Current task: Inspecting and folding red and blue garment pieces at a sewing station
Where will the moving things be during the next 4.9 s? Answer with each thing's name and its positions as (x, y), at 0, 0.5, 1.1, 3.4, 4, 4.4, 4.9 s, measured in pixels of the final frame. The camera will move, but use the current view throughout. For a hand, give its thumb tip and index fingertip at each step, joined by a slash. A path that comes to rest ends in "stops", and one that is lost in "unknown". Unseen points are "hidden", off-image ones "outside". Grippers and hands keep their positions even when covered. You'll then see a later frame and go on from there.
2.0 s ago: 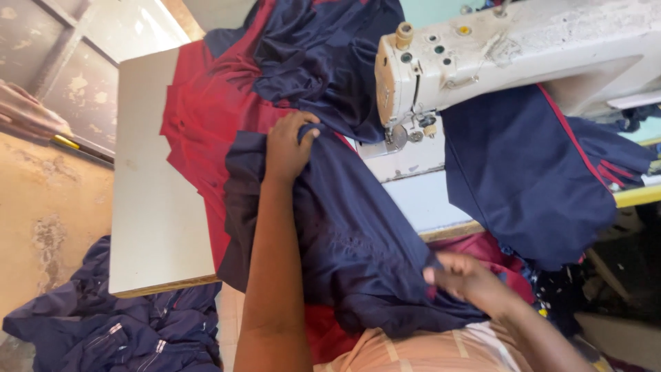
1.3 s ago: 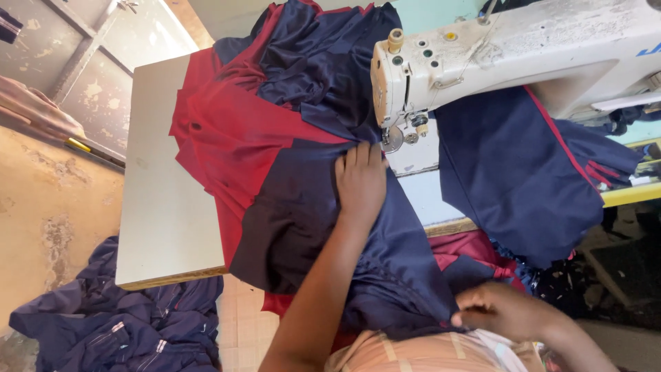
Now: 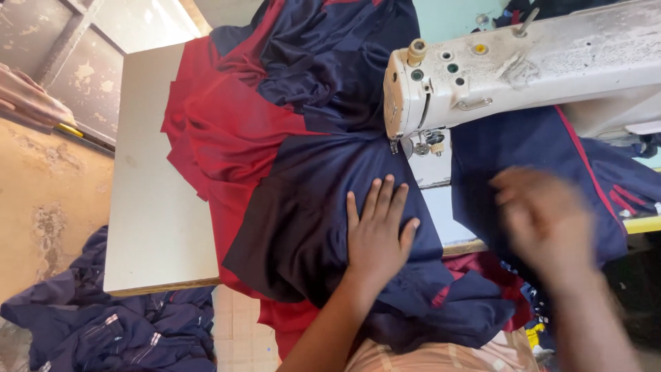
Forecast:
red and navy garment being sewn: (315, 222) (305, 206) (307, 217) (258, 245) (267, 262) (281, 266) (287, 282)
navy sleeve piece with red piping: (516, 155) (516, 155) (516, 155) (516, 155) (516, 155) (539, 211) (543, 216)
left hand: (415, 220)/(404, 186) (395, 161)/(382, 129) (412, 234)/(397, 192) (324, 161)/(289, 141) (382, 196)/(355, 155) (383, 219)/(373, 182) (458, 263)/(469, 260)
right hand: (510, 198)/(502, 190) (408, 227)/(399, 215) (446, 261)/(436, 249) (627, 144)/(625, 136) (398, 337)/(408, 341) (607, 265)/(606, 278) (611, 250)/(616, 247)

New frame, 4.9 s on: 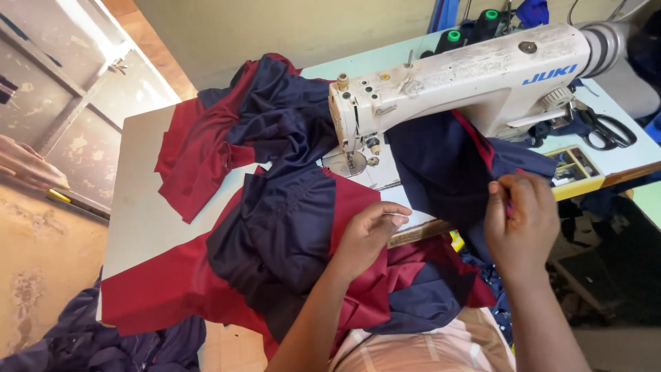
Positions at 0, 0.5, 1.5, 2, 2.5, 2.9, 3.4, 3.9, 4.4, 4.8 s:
red and navy garment being sewn: (268, 253) (262, 253) (292, 307) (292, 307) (249, 250) (250, 246) (257, 238) (254, 234) stops
navy sleeve piece with red piping: (449, 170) (411, 268) (345, 209) (325, 245) (350, 260) (353, 255) (363, 269) (354, 255) (356, 254) (353, 250)
left hand: (400, 219)/(409, 216) (398, 215)/(396, 181) (290, 165)/(303, 170) (293, 211)/(296, 214) (350, 192)/(340, 182) (348, 194)/(337, 184) (372, 206)/(362, 180) (362, 186)/(353, 164) (362, 181)/(357, 159) (368, 190)/(362, 166)
right hand: (497, 185)/(501, 184) (362, 358)/(370, 365) (379, 179)/(363, 174) (340, 211)/(370, 164) (367, 282)/(379, 297) (376, 283)/(382, 294) (417, 219)/(413, 232) (504, 138)/(508, 122) (508, 135)/(509, 124) (511, 138)/(509, 129)

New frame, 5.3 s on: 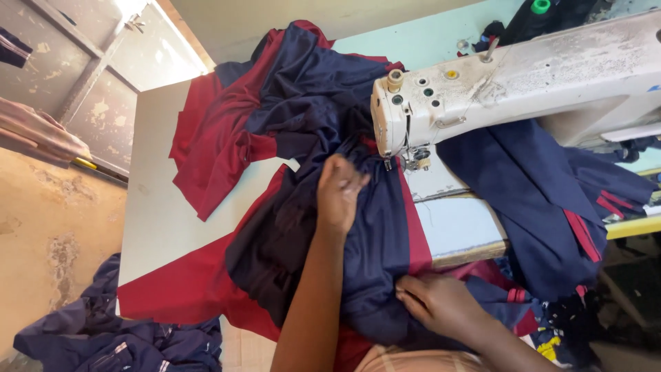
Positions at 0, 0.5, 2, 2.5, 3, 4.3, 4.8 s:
red and navy garment being sewn: (274, 243) (282, 248) (282, 267) (286, 260) (285, 247) (280, 208) (274, 185)
navy sleeve piece with red piping: (374, 248) (361, 220) (377, 265) (377, 242) (375, 201) (367, 157) (341, 151)
left hand: (347, 165)/(341, 177) (392, 260)/(397, 250) outside (412, 312)/(422, 294) (420, 267)/(400, 216) (392, 195)/(373, 137) (321, 234)/(277, 210)
right hand: (399, 299)/(399, 291) (410, 273)/(419, 283) (416, 366)/(409, 361) (414, 339)/(404, 328) (402, 286)/(398, 290) (572, 151)/(579, 135) (423, 218)/(417, 200)

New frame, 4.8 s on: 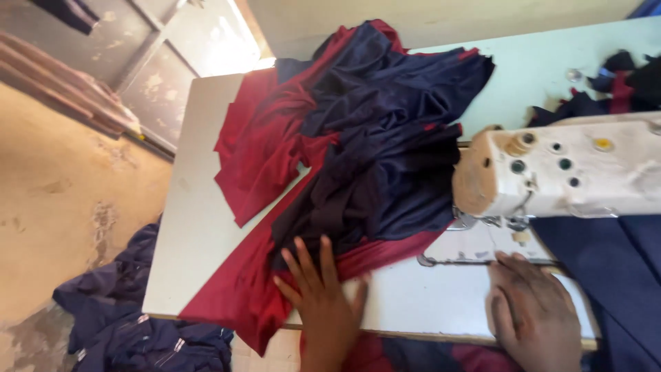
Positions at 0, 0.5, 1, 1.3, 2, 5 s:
red and navy garment being sewn: (325, 212) (364, 116) (346, 111) stops
crumpled red and navy garment: (315, 103) (373, 50) (400, 101) (400, 101) hidden hidden
navy sleeve piece with red stripes: (423, 356) (423, 356) outside outside outside (640, 283)
red fabric panel: (372, 353) (372, 353) (372, 353) (372, 353) outside outside
left hand: (367, 275)/(324, 241) (340, 128)/(347, 89) (438, 361)/(450, 359) outside outside (316, 284)/(322, 282)
right hand: (497, 290)/(493, 266) (510, 288)/(503, 262) outside/(551, 361) outside outside outside/(604, 369)

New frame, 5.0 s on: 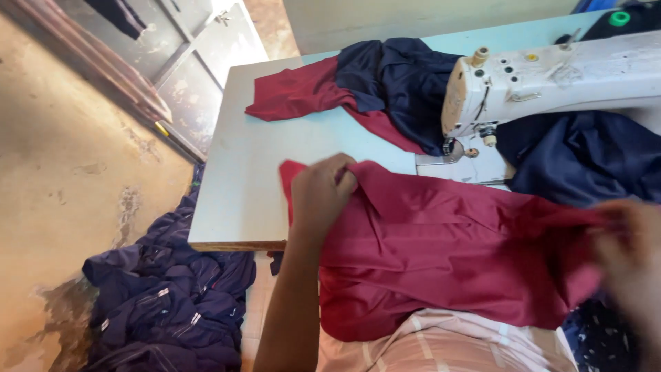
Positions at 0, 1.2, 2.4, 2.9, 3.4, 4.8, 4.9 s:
navy sleeve piece with red stripes: (584, 155) (584, 155) (584, 155) (584, 155) (584, 155) (543, 300) (550, 297)
red fabric panel: (434, 248) outside outside outside (584, 256) (424, 208) (424, 208)
right hand: (569, 241)/(558, 221) (578, 260)/(554, 259) unknown

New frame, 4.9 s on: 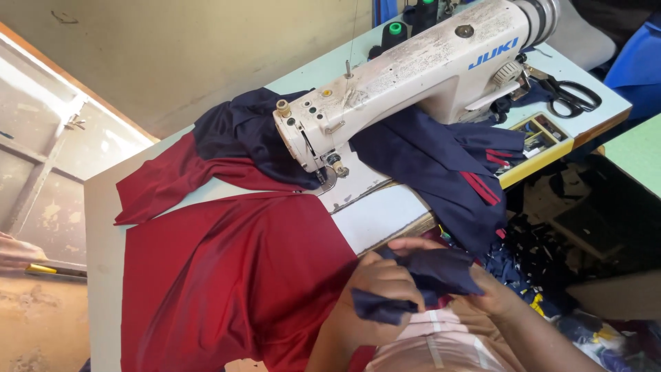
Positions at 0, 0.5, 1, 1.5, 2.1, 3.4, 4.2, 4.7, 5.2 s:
navy sleeve piece with red stripes: (429, 274) (402, 286) (373, 277) (316, 304) (281, 308) (372, 342) outside stops
second navy sleeve piece with red stripes: (434, 174) (434, 174) (434, 174) (434, 174) (434, 174) (436, 177) (423, 178) (376, 307) (349, 326)
left hand: (411, 311)/(419, 317) (328, 332)/(338, 322) (289, 267)/(299, 257) (255, 274)/(261, 257) (177, 293)/(174, 283) (276, 347)/(286, 331) (295, 282)/(303, 279) (357, 261)/(367, 256) (233, 344)/(198, 332)
right hand: (464, 282)/(393, 247) (455, 232)/(446, 219) (474, 207)/(469, 238) (422, 232)/(420, 236) (404, 238)/(403, 241) (502, 233)/(492, 221) (436, 163)/(453, 159) (393, 310)/(428, 283) (484, 303)/(477, 261)

